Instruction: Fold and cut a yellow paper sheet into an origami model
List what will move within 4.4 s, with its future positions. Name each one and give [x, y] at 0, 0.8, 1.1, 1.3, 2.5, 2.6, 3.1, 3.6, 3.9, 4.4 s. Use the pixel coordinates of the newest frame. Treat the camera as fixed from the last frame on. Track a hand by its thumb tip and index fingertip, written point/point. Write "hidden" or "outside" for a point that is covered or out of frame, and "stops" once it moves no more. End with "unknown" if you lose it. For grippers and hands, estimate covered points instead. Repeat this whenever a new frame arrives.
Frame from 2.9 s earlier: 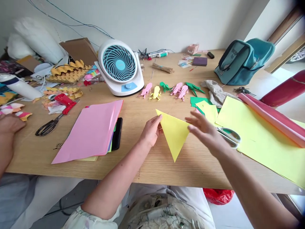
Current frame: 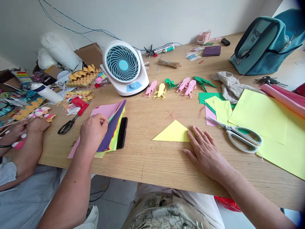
green paper sheet: hidden [91, 100] [86, 109] [83, 114] [102, 111] [104, 111] [102, 113] stops
stack of colored paper with pink top sheet: [102, 126] [98, 136] stops
left hand: [106, 121]/[107, 122] [41, 90]/[41, 87] unknown
right hand: [185, 148]/[187, 132] [185, 148]/[187, 133] [185, 148]/[187, 133] [185, 148]/[187, 133] [185, 149]/[185, 132] [185, 149]/[186, 132] [185, 149]/[186, 133] [182, 143]/[183, 135] [184, 139]/[181, 123] [185, 138]/[183, 135]

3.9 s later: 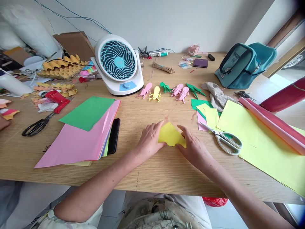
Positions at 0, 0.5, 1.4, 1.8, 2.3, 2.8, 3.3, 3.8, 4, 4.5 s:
folded yellow paper triangle: [170, 135] [169, 134] [167, 135] [174, 138] [173, 143] [178, 148] [173, 154] stops
left hand: [164, 142]/[166, 123] [162, 138]/[161, 138] [163, 138]/[163, 133] [176, 145]/[177, 141] [167, 144]/[174, 142] [173, 150]/[175, 150] [171, 152]/[172, 155] [174, 147]/[172, 150] [173, 145]/[170, 148] [170, 141]/[169, 146]
right hand: [179, 144]/[177, 128] [180, 142]/[179, 139] [189, 134]/[192, 124] [174, 146]/[175, 131] [181, 149]/[175, 147] [196, 155]/[192, 153] [198, 158]/[195, 159] [200, 158]/[197, 159] stops

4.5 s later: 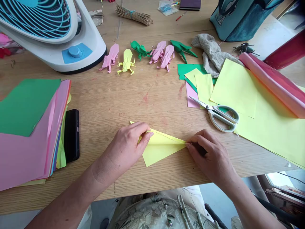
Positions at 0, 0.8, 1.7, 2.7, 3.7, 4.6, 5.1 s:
folded yellow paper triangle: [158, 146] [158, 146] [160, 145] [160, 145] [159, 145] [162, 140] [161, 137]
left hand: [150, 133]/[148, 140] [147, 130]/[148, 135] [148, 131]/[148, 135] [147, 131]/[148, 134] [148, 130]/[149, 132] [169, 147]/[177, 131] [176, 138]/[171, 143]
right hand: [188, 144]/[188, 145] [191, 146]/[189, 143] [184, 159]/[184, 139] [186, 158]/[190, 139] [187, 158]/[188, 140] stops

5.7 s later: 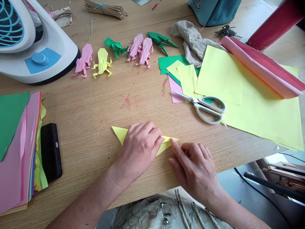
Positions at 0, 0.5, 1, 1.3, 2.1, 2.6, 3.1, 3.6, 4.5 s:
left hand: [161, 136]/[159, 141] [161, 135]/[159, 139] [161, 135]/[158, 139] [161, 135]/[158, 139] [161, 134]/[158, 137] [160, 134]/[158, 136] [160, 134]/[158, 136] [160, 134]/[158, 136] [147, 134]/[145, 135]
right hand: [173, 158]/[171, 141] [173, 158]/[172, 139] [173, 157]/[175, 139] [174, 157]/[174, 138] [174, 156]/[175, 138] [173, 158]/[173, 140] [172, 158]/[173, 139] [175, 158]/[179, 136] [165, 159]/[162, 138]

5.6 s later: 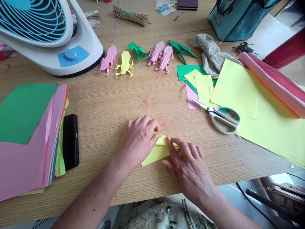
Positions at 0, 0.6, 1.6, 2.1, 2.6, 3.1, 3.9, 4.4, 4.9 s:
folded yellow paper triangle: [156, 149] [154, 148] [154, 147] [154, 147] [154, 146] [154, 144] [155, 141] [155, 141] [152, 140]
left hand: [159, 134]/[157, 133] [149, 131]/[147, 133] [146, 130]/[148, 133] [147, 130]/[150, 131] [148, 146]/[155, 136] [151, 149]/[160, 136] [165, 162]/[164, 135] [165, 161]/[165, 136] [165, 161]/[160, 135]
right hand: [164, 159]/[167, 140] [167, 157]/[167, 140] [168, 156]/[167, 140] [168, 156]/[167, 140] [168, 156]/[167, 140] [168, 157]/[166, 140] [165, 170]/[170, 142] [167, 166]/[171, 142] [160, 161]/[163, 140]

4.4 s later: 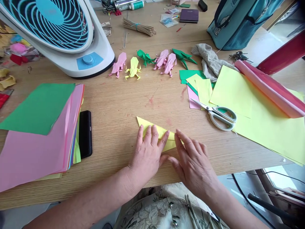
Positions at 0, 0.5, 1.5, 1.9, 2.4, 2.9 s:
folded yellow paper triangle: [160, 135] [157, 134] [155, 134] [155, 139] [154, 138] [162, 139]
left hand: [169, 154]/[168, 131] [169, 154]/[164, 131] [169, 159]/[164, 132] [161, 154]/[153, 130] [155, 154]/[148, 130] [169, 156]/[161, 129]
right hand: [171, 156]/[175, 136] [165, 152]/[167, 134] [162, 158]/[164, 134] [163, 158]/[165, 136] [164, 159]/[165, 138] [174, 158]/[180, 137]

